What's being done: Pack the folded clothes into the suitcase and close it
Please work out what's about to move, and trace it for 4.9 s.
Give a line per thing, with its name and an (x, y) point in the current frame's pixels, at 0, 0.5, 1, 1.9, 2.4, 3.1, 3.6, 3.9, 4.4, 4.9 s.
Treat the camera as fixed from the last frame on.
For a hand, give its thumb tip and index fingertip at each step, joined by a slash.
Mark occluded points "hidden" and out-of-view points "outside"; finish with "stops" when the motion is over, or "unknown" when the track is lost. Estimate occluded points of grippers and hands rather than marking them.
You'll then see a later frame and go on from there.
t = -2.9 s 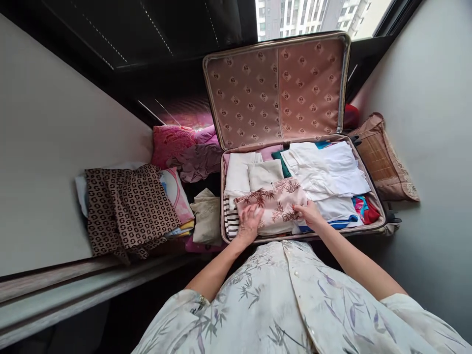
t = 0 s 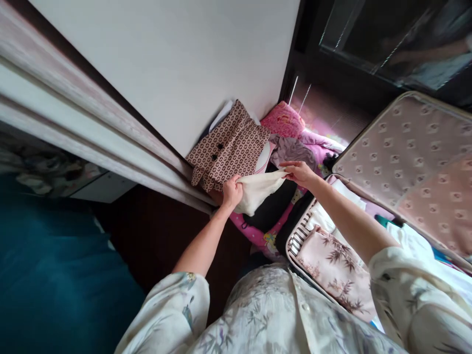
cream leaf-print garment: (258, 190) (377, 191) outside outside (416, 317) (419, 325) stops
left hand: (237, 183)/(244, 182) (344, 158)/(344, 166) outside (463, 272)/(462, 274) (375, 311)/(374, 309) (372, 311)/(394, 300) (398, 320)/(400, 298) (282, 225)/(279, 216) (253, 197)/(247, 189) unknown
right hand: (281, 170)/(279, 165) (467, 183)/(460, 177) outside outside outside (406, 313)/(418, 302) (417, 322)/(422, 307) (409, 317)/(422, 301) (356, 277)/(365, 263) (341, 285)/(350, 274)

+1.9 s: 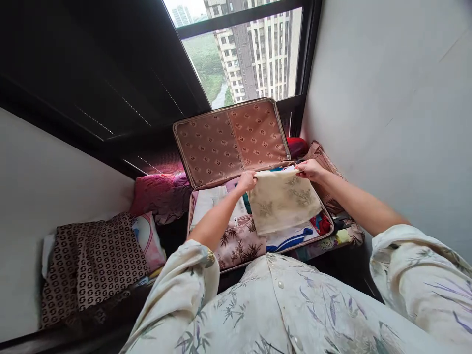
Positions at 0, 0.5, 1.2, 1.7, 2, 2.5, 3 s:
cream leaf-print garment: (283, 200) (287, 215) stops
left hand: (256, 179)/(257, 180) (270, 239)/(272, 238) (279, 238)/(280, 216) (270, 232)/(266, 217) (167, 270)/(162, 266) (153, 271)/(147, 271) unknown
right hand: (293, 170)/(295, 168) (315, 222)/(310, 222) (291, 216)/(289, 203) (294, 215)/(294, 203) (278, 221)/(280, 204) (238, 238)/(239, 222) (238, 253)/(240, 238)

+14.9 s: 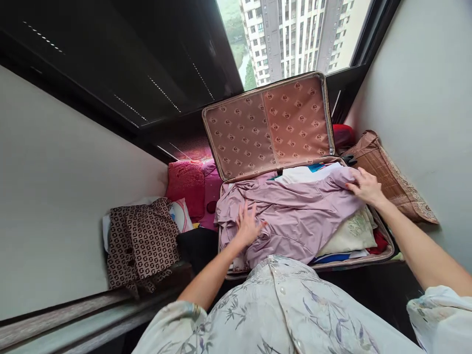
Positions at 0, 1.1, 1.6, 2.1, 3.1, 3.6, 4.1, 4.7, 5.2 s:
mauve dress: (291, 214) (288, 216) (293, 214) (289, 216) (281, 219) (288, 217) stops
black folded garment: (198, 249) (198, 249) (198, 249) (198, 249) (198, 249) (198, 249) (198, 249) (209, 256) (201, 268)
left hand: (264, 221)/(254, 204) (263, 253)/(255, 226) (259, 264)/(253, 234) unknown
right hand: (345, 183)/(347, 171) (310, 204)/(309, 187) (292, 255)/(280, 238) (273, 251)/(266, 237) (275, 250)/(268, 237) (275, 250)/(267, 237) (275, 249)/(269, 235) stops

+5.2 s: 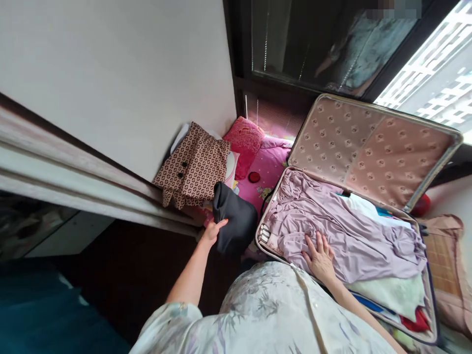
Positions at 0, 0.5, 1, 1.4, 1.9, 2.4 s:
black folded garment: (235, 220) (265, 216) (295, 213) (297, 207) stops
right hand: (305, 250)/(306, 237) (304, 250)/(304, 237) (324, 244)/(328, 229) (293, 213)/(295, 201) unknown

